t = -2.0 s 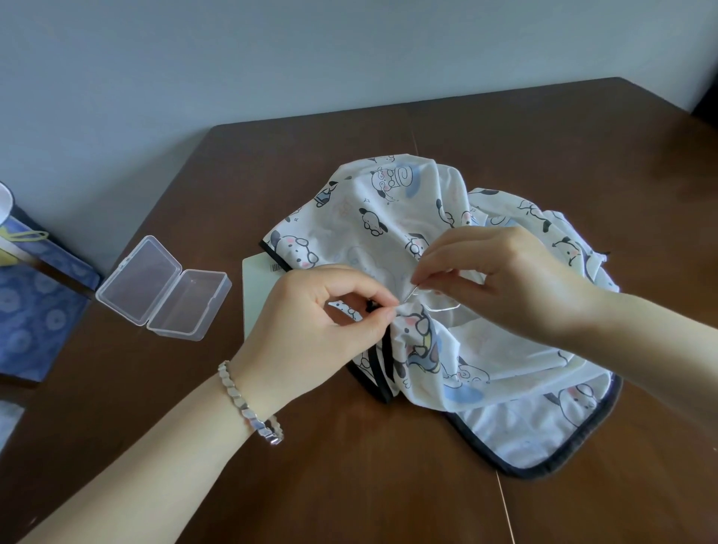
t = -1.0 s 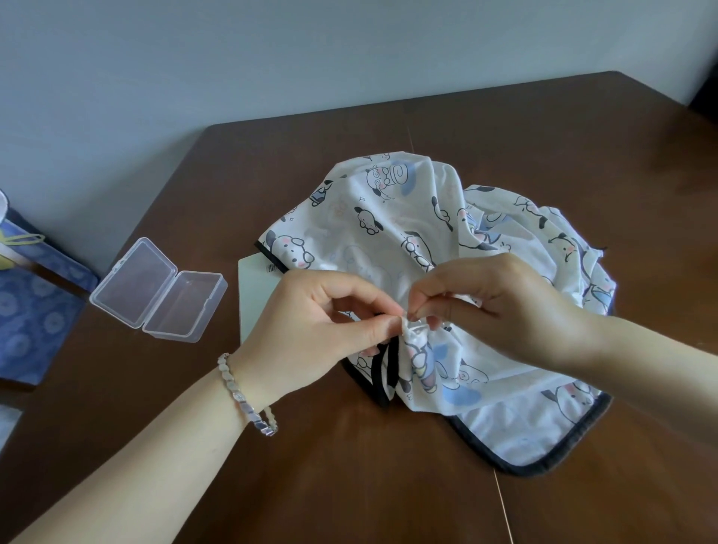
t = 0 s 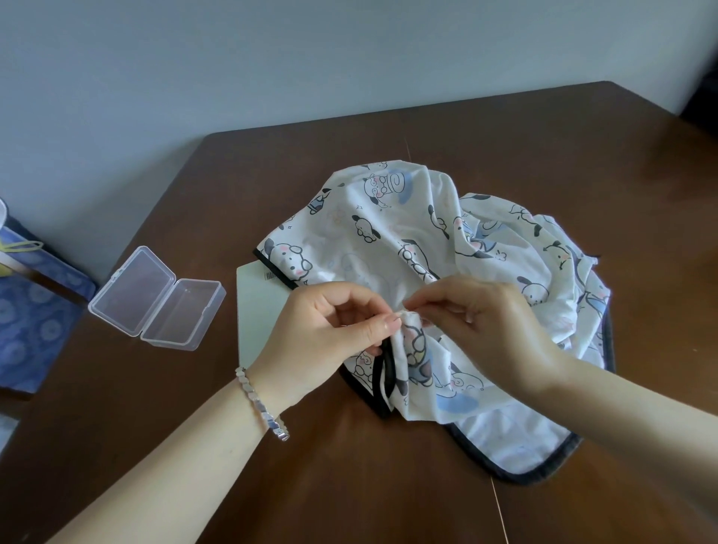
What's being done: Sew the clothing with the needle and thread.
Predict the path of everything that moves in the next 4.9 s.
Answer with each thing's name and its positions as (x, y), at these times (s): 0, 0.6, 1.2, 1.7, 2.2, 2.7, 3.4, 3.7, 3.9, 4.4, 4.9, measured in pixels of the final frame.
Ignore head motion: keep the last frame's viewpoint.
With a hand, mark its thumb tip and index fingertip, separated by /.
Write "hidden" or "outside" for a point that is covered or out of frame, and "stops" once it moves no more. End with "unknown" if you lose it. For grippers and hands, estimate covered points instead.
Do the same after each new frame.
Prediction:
sewing needle with white thread: (402, 311) (390, 283) (419, 282) (424, 274) (536, 224) (419, 285) (390, 322) (387, 324) (381, 331) (389, 291) (404, 304)
left hand: (406, 326)/(402, 323) (396, 314)/(394, 318) (412, 317)/(409, 318) (382, 303)/(378, 310) (332, 294)/(336, 299) (366, 288)/(366, 293) (373, 298)/(373, 298) (370, 301)/(373, 302) (362, 312)/(369, 314) (389, 306)/(387, 293) (393, 312)/(400, 302)
right hand: (415, 309)/(401, 303) (385, 315)/(380, 313) (416, 286)/(411, 290) (435, 268)/(423, 279) (568, 243)/(549, 221) (421, 289)/(411, 293) (392, 321)/(391, 335) (388, 324)/(387, 339) (382, 328)/(383, 346) (390, 304)/(382, 320) (402, 315)/(400, 318)

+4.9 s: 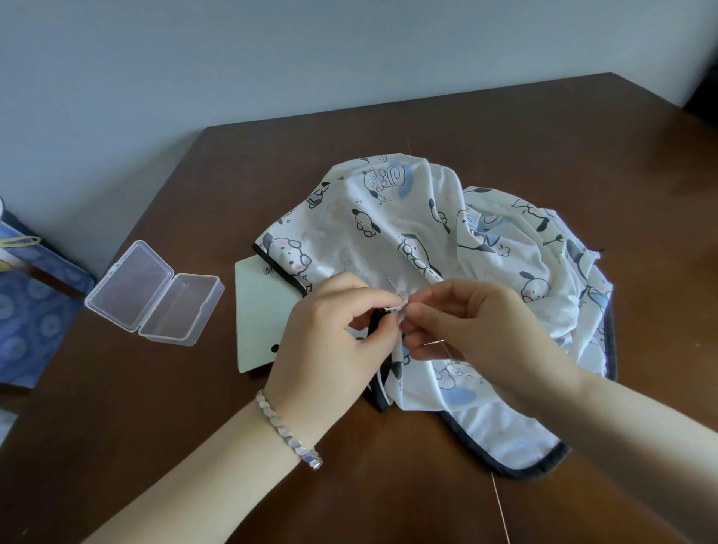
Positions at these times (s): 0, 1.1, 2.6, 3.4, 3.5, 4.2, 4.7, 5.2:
sewing needle with white thread: (404, 298) (447, 228) (416, 268) (402, 288) (402, 289) (397, 298) (402, 298) (395, 293)
left hand: (393, 307)/(401, 297) (406, 312)/(406, 318) (398, 302)/(402, 290) (384, 305)/(400, 295) (383, 304)/(399, 299) (384, 306)/(401, 306) (409, 311)/(408, 304) (402, 302)/(399, 304)
right hand: (402, 310)/(400, 313) (446, 227)/(441, 234) (429, 276)/(407, 264) (416, 283)/(402, 279) (417, 279)/(403, 277) (415, 285)/(397, 288) (408, 296)/(401, 296) (398, 301)/(390, 298)

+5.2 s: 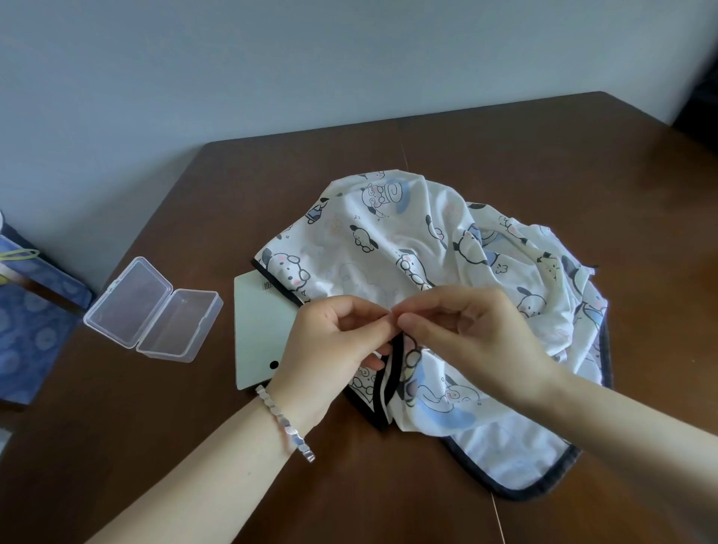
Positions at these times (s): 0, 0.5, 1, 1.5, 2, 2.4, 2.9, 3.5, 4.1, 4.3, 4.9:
sewing needle with white thread: (393, 311) (478, 211) (515, 237) (484, 253) (398, 320) (397, 322) (388, 317) (400, 293) (408, 319) (424, 297) (467, 229)
left hand: (400, 320)/(397, 321) (371, 308)/(369, 313) (325, 293)/(322, 297) (343, 293)/(340, 294) (367, 302)/(367, 295) (372, 301)/(375, 298) (377, 315)/(391, 314) (395, 316)/(411, 307) (396, 327)/(411, 314) (401, 328)/(413, 322) (391, 311)/(393, 300)
right hand: (396, 319)/(387, 316) (468, 222)/(463, 221) (533, 236)/(523, 242) (497, 252)/(474, 252) (397, 320)/(400, 335) (396, 322)/(401, 337) (383, 320)/(384, 338) (394, 313)/(396, 316) (408, 334)/(390, 327) (424, 313)/(419, 306) (463, 232)/(470, 233)

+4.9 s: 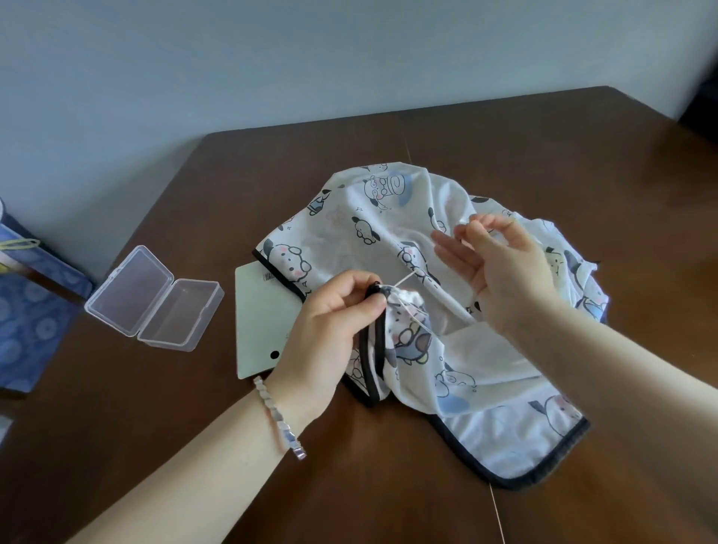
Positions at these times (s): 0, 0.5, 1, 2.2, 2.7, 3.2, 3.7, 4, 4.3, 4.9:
sewing needle with white thread: (470, 221) (496, 211) (482, 230) (419, 302) (422, 293) (416, 294) (471, 239) (460, 232) (504, 237) (457, 253)
left hand: (393, 301)/(396, 290) (372, 296)/(376, 289) (390, 298)/(392, 293) (409, 318)/(422, 307) (422, 317)/(427, 310) (418, 304)/(416, 307) (415, 298)/(412, 299) (381, 291)/(379, 299) (346, 282)/(345, 289) (374, 280)/(375, 282)
right hand: (467, 225)/(474, 225) (506, 210)/(493, 208) (486, 230)/(478, 227) (424, 292)/(410, 299) (426, 298)/(415, 306) (420, 309)/(411, 298) (459, 245)/(460, 257) (461, 231)/(462, 236) (519, 241)/(512, 242) (459, 254)/(452, 257)

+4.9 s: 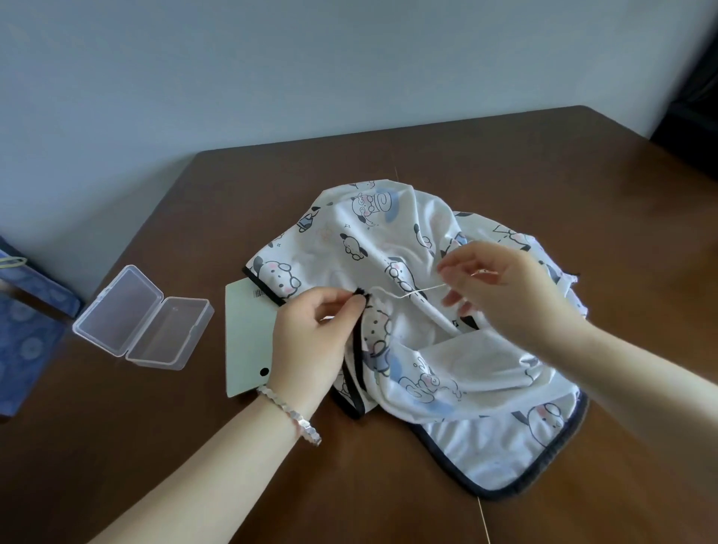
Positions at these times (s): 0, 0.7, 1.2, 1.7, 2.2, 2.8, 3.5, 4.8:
sewing needle with white thread: (440, 269) (399, 317) (402, 310) (401, 312) (396, 313) (412, 295) (450, 244) (489, 236)
left hand: (361, 296)/(362, 298) (377, 297)/(381, 296) (382, 294)/(381, 291) (383, 299)/(389, 294) (381, 305)/(380, 304) (411, 315)/(420, 311) (400, 315)/(406, 312) (370, 317)/(376, 314)
right hand: (441, 270)/(435, 274) (395, 316)/(400, 331) (400, 313)/(402, 328) (399, 310)/(403, 327) (399, 318)/(395, 328) (412, 305)/(405, 297) (450, 244)/(445, 248) (493, 235)/(488, 235)

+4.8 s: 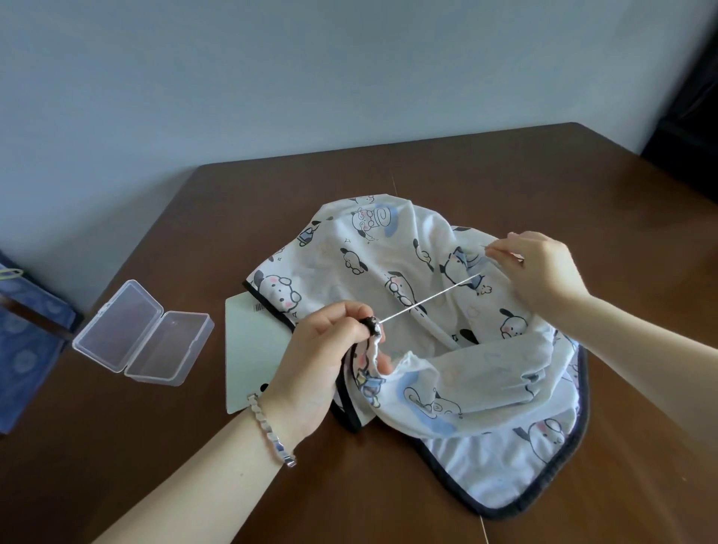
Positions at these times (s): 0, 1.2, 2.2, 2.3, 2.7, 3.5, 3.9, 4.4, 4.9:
sewing needle with white thread: (487, 251) (410, 313) (410, 327) (411, 322) (409, 316) (456, 281) (494, 288) (422, 325) (423, 329)
left hand: (372, 333)/(379, 330) (401, 344)/(406, 326) (421, 355)/(418, 339) (421, 346)/(416, 336) (411, 328)/(406, 332) (333, 301)/(332, 307) (322, 301)/(322, 304) (387, 307)/(392, 305) (389, 309)/(393, 308)
right hand: (492, 250)/(486, 250) (427, 311)/(409, 306) (419, 326)/(401, 324) (417, 323)/(404, 327) (411, 327)/(402, 319) (461, 276)/(454, 288) (507, 290)/(503, 294) (418, 324)/(421, 339) (421, 327)/(421, 345)

